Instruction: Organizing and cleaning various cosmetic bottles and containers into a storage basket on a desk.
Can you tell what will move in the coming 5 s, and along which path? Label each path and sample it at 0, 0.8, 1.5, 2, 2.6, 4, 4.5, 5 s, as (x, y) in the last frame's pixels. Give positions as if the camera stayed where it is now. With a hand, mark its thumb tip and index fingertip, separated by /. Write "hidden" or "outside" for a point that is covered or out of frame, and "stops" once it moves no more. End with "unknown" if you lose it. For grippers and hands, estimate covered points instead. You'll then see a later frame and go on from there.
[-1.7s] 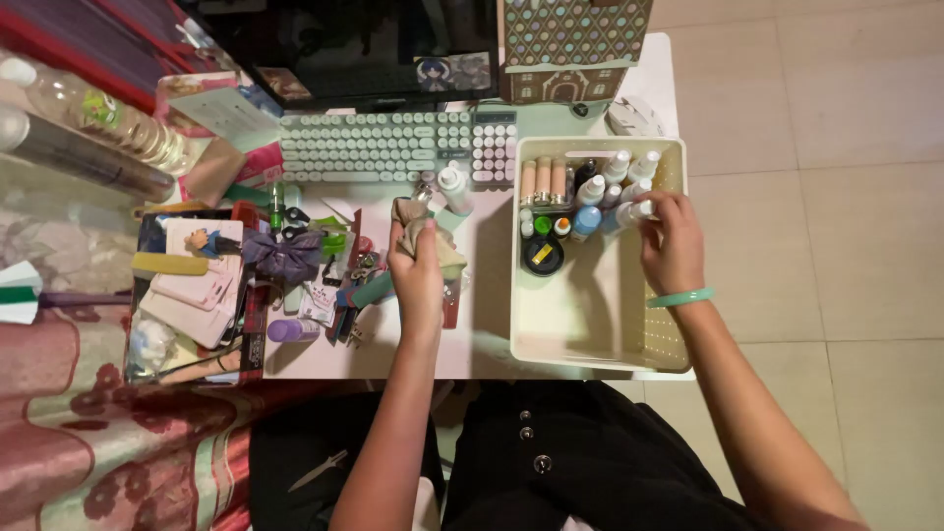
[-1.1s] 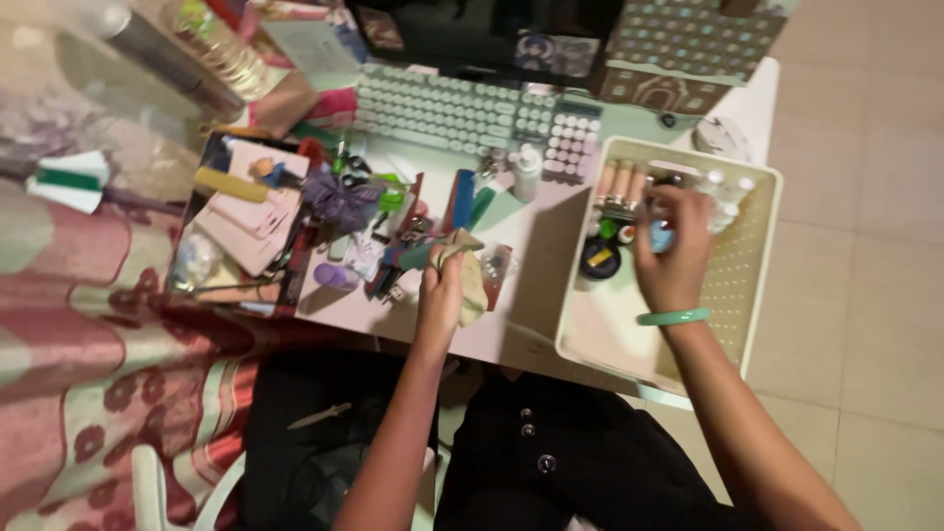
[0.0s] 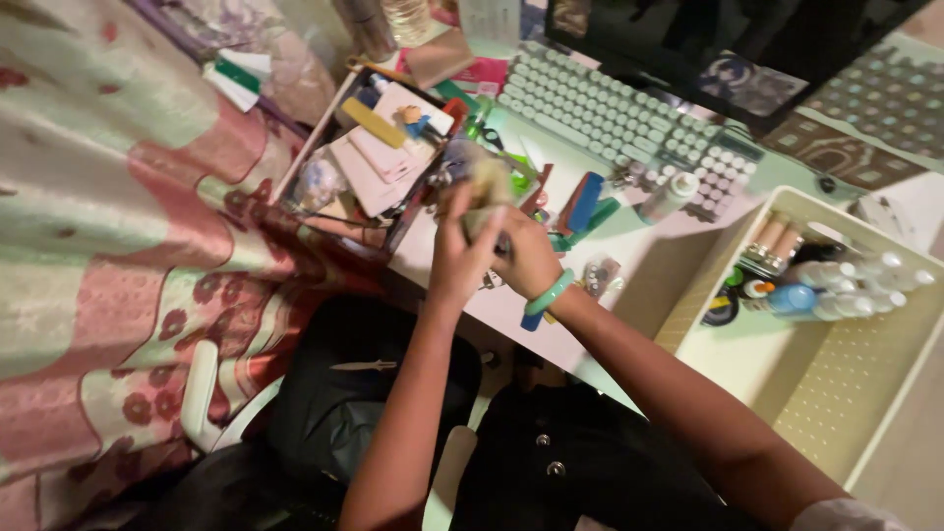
beige cleaning cloth: (484, 189) (680, 203) (644, 250) (558, 260) (409, 296) (432, 203) (588, 227) (664, 260)
purple-capped bottle: (494, 236) (704, 241) (753, 342) (760, 319) stops
peach cosmetic tube: (348, 230) (348, 230) (348, 230) (348, 230) (348, 230) (483, 255) (596, 256) (656, 230)
left hand: (488, 214)/(465, 176) (677, 238)/(685, 207) (645, 205)/(663, 209) (555, 219)/(571, 218) (390, 270)/(404, 265) (452, 191)/(426, 184) (544, 178)/(594, 191) (650, 200)/(664, 170)
right hand: (482, 251)/(476, 219) (694, 261)/(709, 221) (736, 343)/(771, 336) (787, 309)/(822, 313) (424, 213)/(400, 193) (503, 283)/(502, 271) (615, 308)/(604, 289) (660, 294)/(666, 279)

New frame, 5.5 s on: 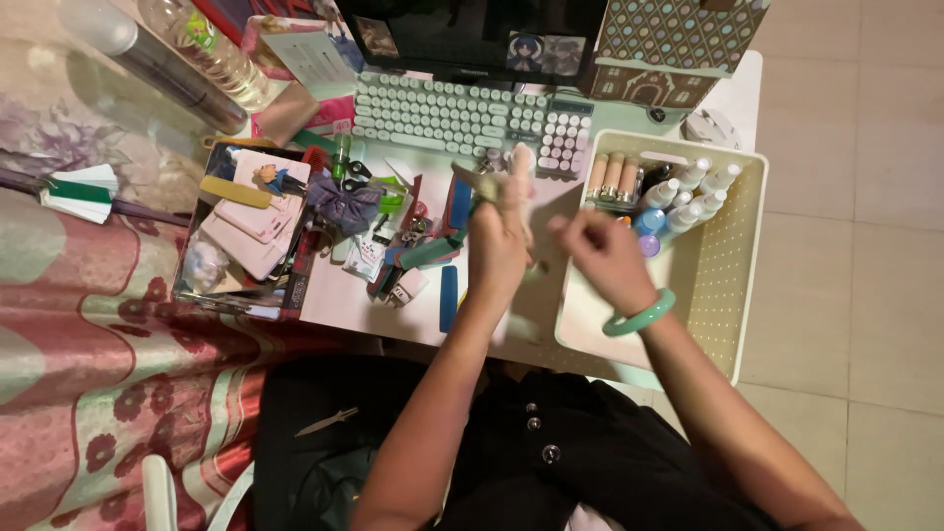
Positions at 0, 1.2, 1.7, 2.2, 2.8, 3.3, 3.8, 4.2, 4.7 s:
beige cleaning cloth: (490, 195) (471, 271) (490, 270) (494, 263) (498, 265) (638, 185) (623, 179) (533, 204) (358, 277)
peach cosmetic tube: (518, 184) (615, 296) (707, 247) (803, 241) (751, 202) (749, 204) (740, 204) stops
left hand: (502, 180)/(515, 188) (476, 232)/(489, 233) (497, 239)/(509, 241) (510, 241)/(521, 244) (511, 238)/(520, 240) (670, 208)/(674, 211) (660, 201)/(622, 218) (544, 201)/(538, 205) (364, 280)/(363, 274)
right hand: (554, 238)/(563, 246) (659, 301)/(667, 299) (653, 297)/(651, 264) (774, 230)/(772, 226) (751, 211)/(765, 190) (742, 206)/(759, 195) (741, 220)/(784, 182) (676, 181)/(692, 141) (376, 268)/(381, 262)

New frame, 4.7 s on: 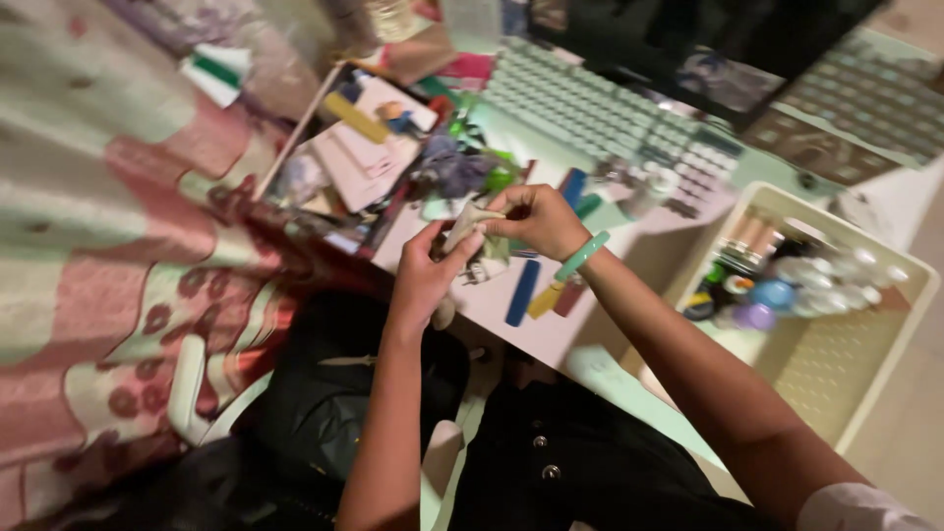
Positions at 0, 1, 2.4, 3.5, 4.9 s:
beige cleaning cloth: (466, 230) (384, 235) (403, 270) (487, 216) (563, 219)
stack of pink wallets with yellow comb and figurine: (369, 145) (387, 163) (491, 173) stops
purple fabric bow: (454, 165) (468, 188) hidden hidden hidden
amber spray bottle with orange label: hidden hidden (386, 131) (509, 196) (623, 229)
clear plastic bottle cap: hidden hidden hidden (486, 131) (669, 167)
left hand: (477, 236)/(474, 229) (393, 218)/(378, 222) (391, 265)/(398, 248) (495, 169)/(524, 149) (580, 218)/(594, 198)
right hand: (483, 227)/(488, 223) (455, 145)/(465, 134) (396, 150)/(371, 147) (513, 226)/(504, 186) (609, 245)/(620, 224)

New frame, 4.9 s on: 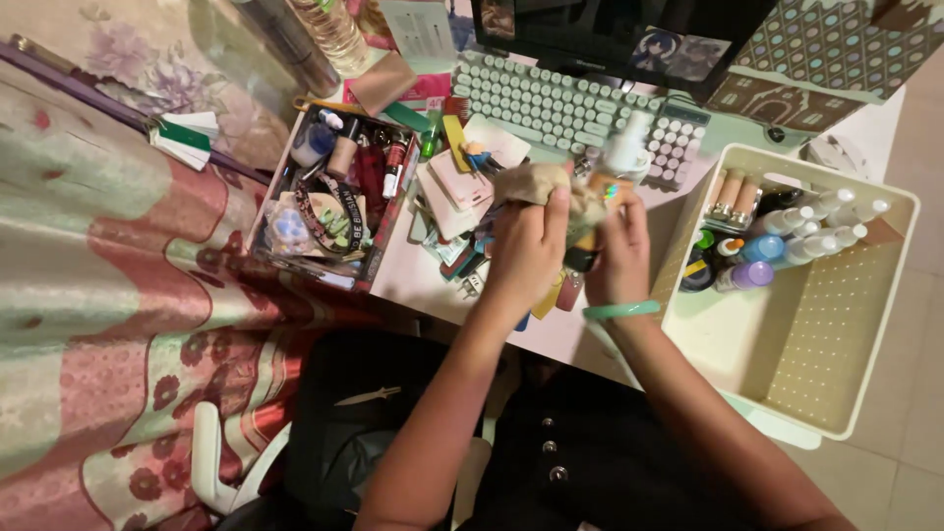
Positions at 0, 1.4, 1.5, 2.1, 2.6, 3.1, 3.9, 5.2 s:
beige cleaning cloth: (546, 195) (580, 228) (568, 228) (598, 253) (587, 250) (561, 241) (523, 240) (650, 262)
amber spray bottle with orange label: (606, 195) (606, 286) (618, 277) (605, 245) (595, 224) (578, 222) (513, 210) (667, 207)
clear plastic bottle cap: (637, 125) hidden hidden (578, 186) (568, 165) (579, 164) (508, 170) (698, 149)
left hand: (562, 188)/(572, 168) (567, 222)/(569, 224) (559, 220)/(561, 238) (631, 238)/(615, 214) (618, 240)/(597, 216) (576, 241)/(564, 225) (538, 249)/(497, 210) (675, 273)/(638, 201)
right hand: (597, 213)/(603, 191) (596, 298)/(601, 270) (602, 296)/(608, 263) (628, 273)/(624, 247) (672, 207)/(617, 207) (602, 253)/(593, 222) (557, 192)/(557, 173) (679, 201)/(724, 104)

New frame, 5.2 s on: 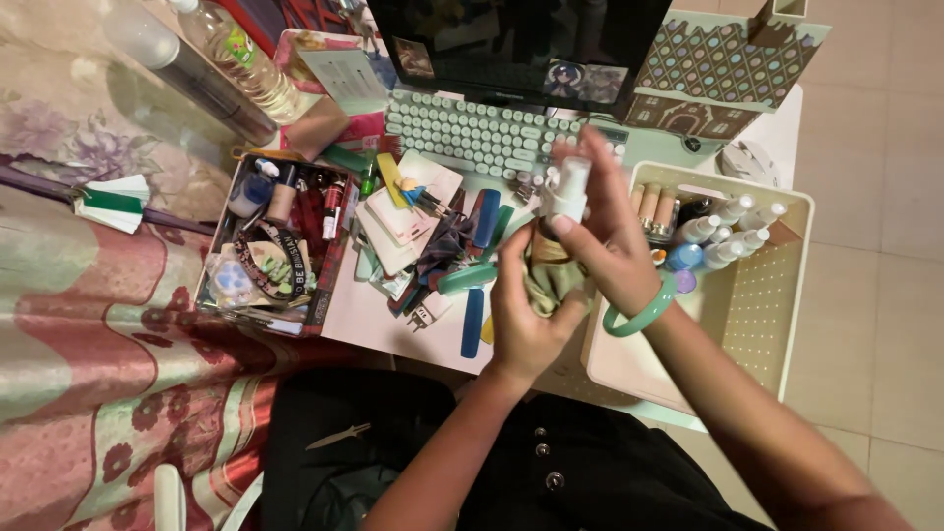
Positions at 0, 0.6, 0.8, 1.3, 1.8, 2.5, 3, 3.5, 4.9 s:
beige cleaning cloth: (552, 280) (522, 232) (644, 251) (660, 257) (629, 251) (649, 309) (550, 269) (530, 270) (567, 284)
amber spray bottle with orange label: (556, 229) (625, 246) (623, 294) (649, 313) (645, 309) (620, 300) (602, 294) (589, 299) (742, 279)
clear plastic bottle cap: (574, 173) (627, 214) (638, 235) (666, 287) (691, 335) (632, 282) (588, 243) (578, 252) (771, 266)
left hand: (577, 287)/(533, 224) (549, 235)/(539, 189) (634, 254)/(648, 200) (665, 237)/(693, 210) (635, 225)/(652, 199) (691, 317)/(665, 298) (585, 252)/(568, 227) (551, 261)/(549, 245) (570, 255)/(574, 276)
right hand: (560, 223)/(587, 131) (605, 256)/(605, 212) (610, 293)/(604, 265) (630, 301)/(644, 260) (641, 289)/(677, 230) (633, 264)/(661, 217) (583, 304)/(606, 222) (569, 297)/(571, 235) (720, 278)/(782, 255)

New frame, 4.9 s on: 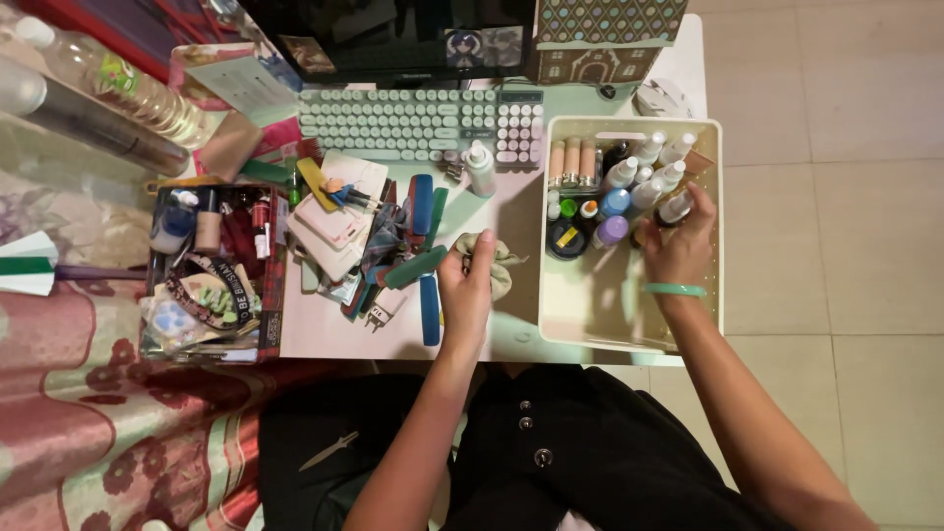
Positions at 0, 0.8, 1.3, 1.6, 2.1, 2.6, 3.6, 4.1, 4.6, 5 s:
beige cleaning cloth: (490, 263) (467, 271) (356, 274) (299, 307) (272, 362) (207, 327) (426, 248) (472, 194) (454, 217) (451, 246)
amber spray bottle with orange label: (664, 217) (673, 199) (654, 197) stops
clear plastic bottle cap: (684, 199) (692, 183) (676, 180) stops
small red spray bottle with white top: (261, 229) (261, 229) (261, 229) (261, 229) (268, 241) (246, 241) (420, 208) (457, 178) (454, 184) (464, 204)
left hand: (485, 233)/(496, 253) (461, 239)/(473, 255) (313, 271)/(332, 254) (260, 322)/(282, 296) (233, 372)/(253, 347) (183, 348)/(197, 314) (397, 222)/(391, 212) (424, 196)/(420, 162) (422, 200)/(434, 204) (454, 230)/(444, 190)
right hand: (646, 220)/(694, 186) (664, 206)/(700, 171) (556, 137)/(555, 133) (316, 227)/(281, 220) (275, 242)/(263, 253) (232, 218)/(221, 217) (437, 168)/(417, 175) (461, 216)/(430, 144) (465, 233)/(454, 197) (467, 242)/(462, 188)

